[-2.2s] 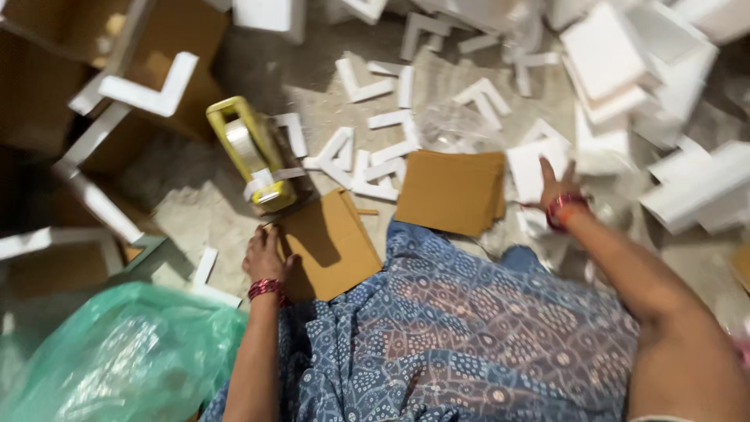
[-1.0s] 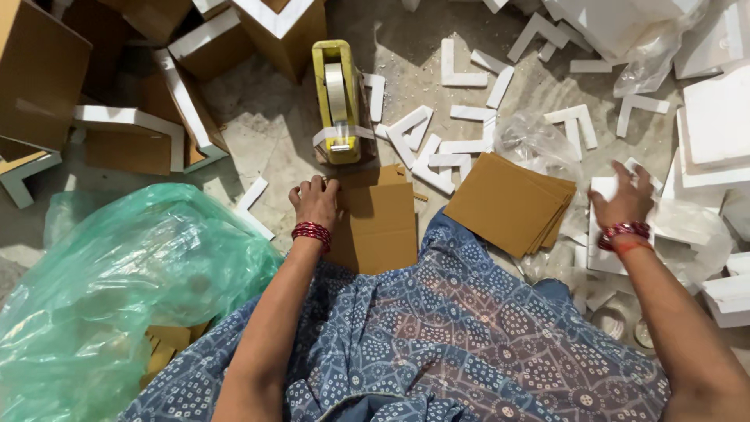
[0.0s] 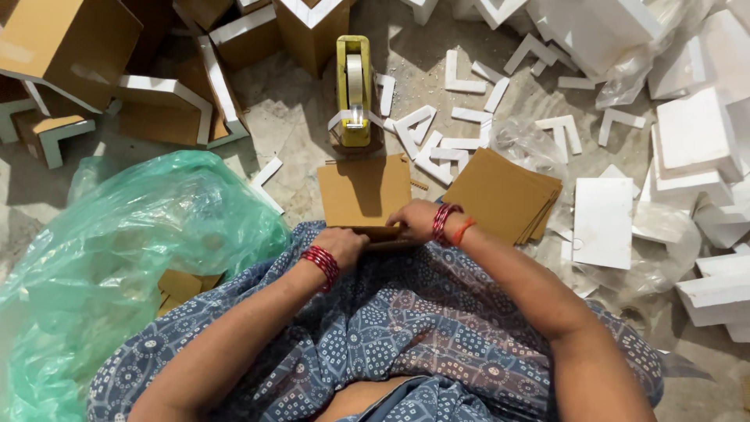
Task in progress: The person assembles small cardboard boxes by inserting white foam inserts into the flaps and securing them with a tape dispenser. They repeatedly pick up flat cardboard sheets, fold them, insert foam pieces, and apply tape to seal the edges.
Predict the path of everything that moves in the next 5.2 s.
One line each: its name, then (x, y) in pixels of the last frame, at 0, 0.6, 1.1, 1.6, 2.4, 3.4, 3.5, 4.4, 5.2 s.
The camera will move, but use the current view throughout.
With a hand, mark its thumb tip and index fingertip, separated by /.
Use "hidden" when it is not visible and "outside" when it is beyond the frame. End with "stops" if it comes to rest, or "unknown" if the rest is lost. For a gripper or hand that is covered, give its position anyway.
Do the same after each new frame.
brown cardboard sheets bunch: (373, 236) (496, 94) (553, 63) (583, 72) (438, 157) (377, 196) (374, 196) (380, 167) (616, 86)
creased brown cardboard sheet: hidden (407, 212) (401, 198) (365, 177) (342, 186) (320, 135) (317, 133) hidden (392, 209)
left hand: (357, 244)/(363, 243) (367, 241)/(405, 226) (363, 232)/(400, 224) (332, 190)/(328, 172) (310, 178)/(329, 173) (316, 186)/(329, 178) (311, 185)/(326, 179) (336, 197)/(345, 192) (344, 213)/(336, 207)
right hand: (403, 232)/(393, 225) (536, 136)/(519, 130) (581, 133)/(567, 124) (577, 141)/(583, 131) (483, 176)/(476, 172) (419, 234)/(400, 229) (415, 239)/(390, 228) (506, 173)/(502, 162) (614, 155)/(615, 147)

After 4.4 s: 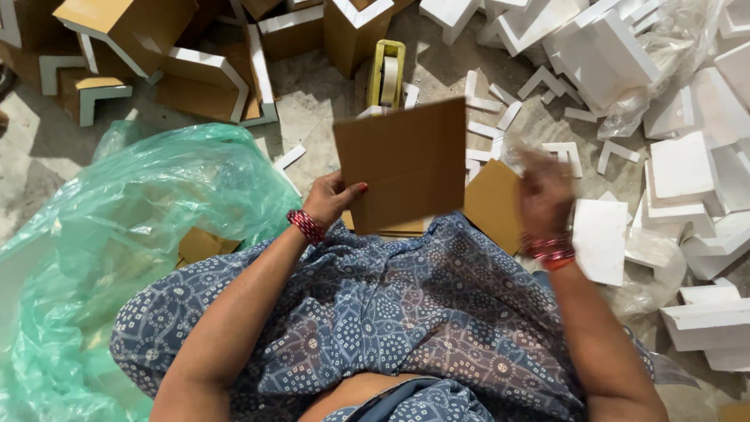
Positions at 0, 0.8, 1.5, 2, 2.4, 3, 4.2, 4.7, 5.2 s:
brown cardboard sheets bunch: (402, 164) (642, 106) (411, 186) (491, 138) (537, 179) (520, 178) (549, 151) (543, 152) (522, 153)
creased brown cardboard sheet: hidden (420, 198) (354, 208) hidden hidden hidden hidden hidden hidden
cardboard sheet with torn edge: (394, 229) (394, 229) (394, 229) (394, 229) (394, 229) (391, 186) (388, 203) (385, 211) (409, 218)
left hand: (362, 185)/(370, 183) (375, 197)/(369, 190) (346, 174)/(363, 167) (423, 161)/(418, 121) (365, 187)/(361, 163) (399, 195)/(413, 173) (403, 252)/(411, 241) (349, 216)/(341, 206) (377, 219)/(368, 213)
right hand: (527, 176)/(523, 165) (631, 164)/(634, 156) (447, 235)/(426, 212) (519, 168)/(547, 126) (557, 188)/(570, 182) (546, 183)/(555, 175) (570, 167)/(584, 162) (560, 165)/(576, 159) (540, 163)/(553, 153)

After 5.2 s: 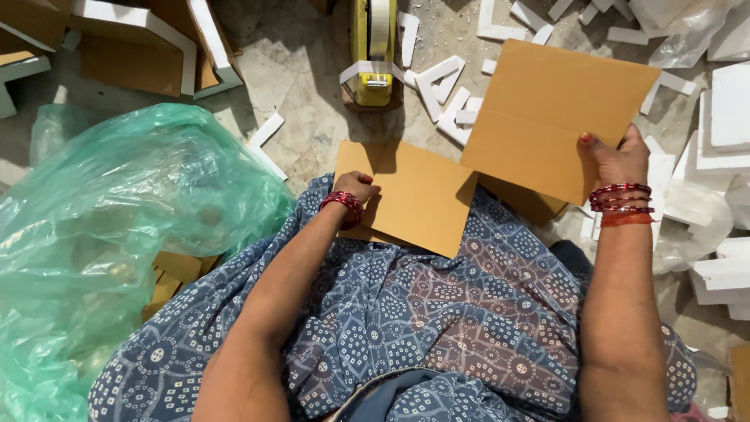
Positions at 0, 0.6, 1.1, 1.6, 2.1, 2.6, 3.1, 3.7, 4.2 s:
brown cardboard sheets bunch: (558, 120) (676, 88) (560, 141) (585, 139) (507, 89) (631, 78) (675, 79) (638, 96) (530, 126)
cardboard sheet with torn edge: (416, 199) (490, 169) (502, 173) (505, 158) (475, 53) hidden hidden hidden hidden
square brown cardboard sheet: (355, 162) (355, 162) (355, 162) (355, 162) (355, 162) (355, 162) (405, 149) (439, 222) (447, 231)
left hand: (378, 190)/(368, 181) (392, 160)/(398, 154) (397, 156)/(404, 153) (388, 143)/(390, 137) (430, 128)/(427, 136) (353, 142)/(335, 123) (361, 151)/(366, 124) (405, 257)/(427, 204) (400, 218)/(395, 199)
right hand: (580, 134)/(598, 119) (690, 131)/(700, 117) (616, 147)/(609, 127) (635, 149)/(630, 129) (538, 137)/(543, 118) (641, 124)/(670, 96) (686, 123)/(723, 95) (664, 121)/(695, 99) (568, 145)/(569, 126)

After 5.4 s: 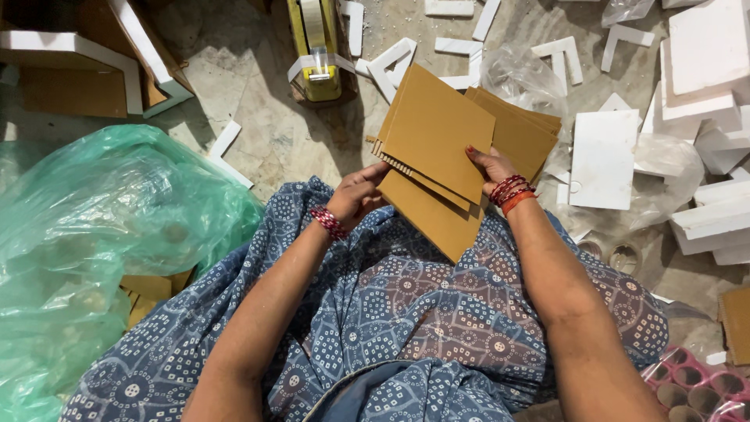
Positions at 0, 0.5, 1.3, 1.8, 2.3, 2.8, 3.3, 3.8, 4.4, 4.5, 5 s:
brown cardboard sheets bunch: (436, 135) (432, 141) (433, 130) (599, 57) (694, 38) (706, 35) (674, 18) (618, 11) (651, 40) (594, 71) (404, 154)
square brown cardboard sheet: (436, 219) (438, 222) (434, 230) (453, 211) (419, 193) (457, 156) (467, 186) (479, 182) stops
square brown cardboard sheet: hidden hidden (456, 215) (479, 141) (467, 132) (472, 109) (464, 138) (463, 133) (416, 103) (396, 120) hidden
left hand: (380, 188)/(394, 163) (383, 184)/(380, 174) (434, 223)/(430, 205) (453, 219)/(449, 197) (501, 204)/(514, 156) (461, 135)/(461, 115) (476, 213)/(463, 154) (480, 198)/(466, 144) (343, 74)/(348, 58) (323, 89)/(328, 78) (323, 93)/(338, 87)
right hand: (470, 149)/(468, 141) (463, 150)/(468, 139) (470, 140)/(471, 132) (648, 63)/(632, 49) (747, 50)/(736, 22) outside (713, 53)/(718, 30) (655, 59)/(676, 41) (692, 92)/(705, 62) (645, 101)/(643, 78) (446, 150)/(449, 125)

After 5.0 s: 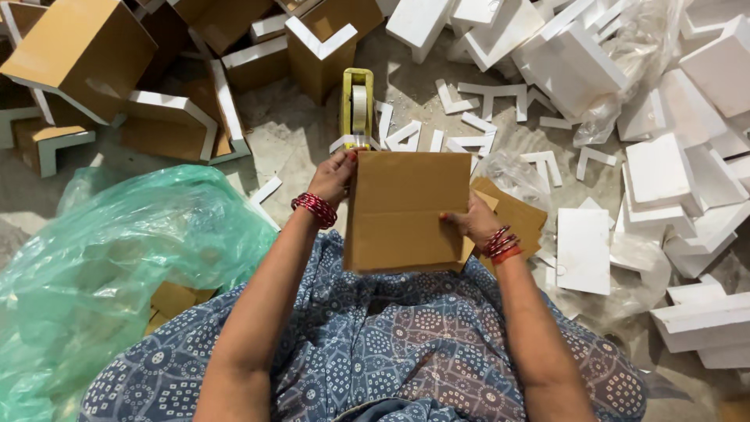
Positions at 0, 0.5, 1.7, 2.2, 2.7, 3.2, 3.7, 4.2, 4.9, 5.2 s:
brown cardboard sheets bunch: (410, 211) (465, 175) (544, 158) (497, 152) (453, 137) (410, 155) (361, 212) (354, 219) (361, 218) (361, 218)
square brown cardboard sheet: (471, 231) (471, 231) (424, 171) (400, 160) hidden hidden hidden hidden hidden hidden
white L-shaped foam insert: (584, 250) (584, 250) (584, 250) (584, 250) (584, 250) (584, 250) (584, 250) (584, 250) (584, 250) (551, 186)
left hand: (353, 159)/(363, 157) (411, 170)/(409, 150) (385, 193)/(390, 196) (378, 194)/(377, 183) (426, 216)/(432, 208) (329, 193)/(303, 151) (328, 226)/(316, 211) (332, 234)/(315, 220) (345, 240)/(328, 201) (331, 219)/(327, 182)
right hand: (444, 210)/(447, 193) (488, 189)/(493, 180) (584, 176)/(588, 159) (534, 180)/(529, 168) (462, 160)/(457, 155) (447, 190)/(438, 173) (385, 233)/(393, 209) (455, 185)/(459, 174) (568, 227)/(619, 196) (557, 198)/(574, 152)

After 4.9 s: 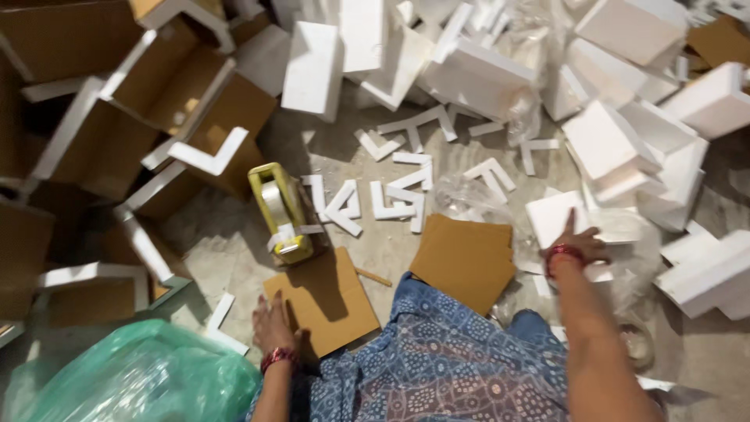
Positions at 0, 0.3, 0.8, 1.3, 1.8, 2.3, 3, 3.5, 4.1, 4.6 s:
brown cardboard sheets bunch: (321, 302) (321, 302) (321, 302) (321, 302) (321, 302) (313, 293) (310, 282) (307, 286) (290, 270) (290, 270)
white L-shaped foam insert: (558, 220) (501, 213) (376, 301) (331, 340) (330, 337) (330, 337) (318, 325) (325, 329) (315, 318) (327, 292)
left hand: (305, 329)/(275, 293) (286, 308)/(270, 270) (264, 302)/(267, 277) (262, 298)/(270, 281) (263, 304)/(262, 281) (275, 301)/(267, 283) (276, 283)/(275, 279) (273, 285)/(276, 278) (293, 307)/(291, 287) (295, 300)/(287, 283)
right hand: (537, 247)/(579, 204) (506, 249)/(514, 185) (395, 289)/(375, 265) (344, 327)/(323, 322) (344, 321)/(325, 317) (343, 328)/(325, 324) (330, 328)/(309, 312) (340, 316)/(317, 309) (321, 297)/(305, 283) (467, 277)/(481, 239)

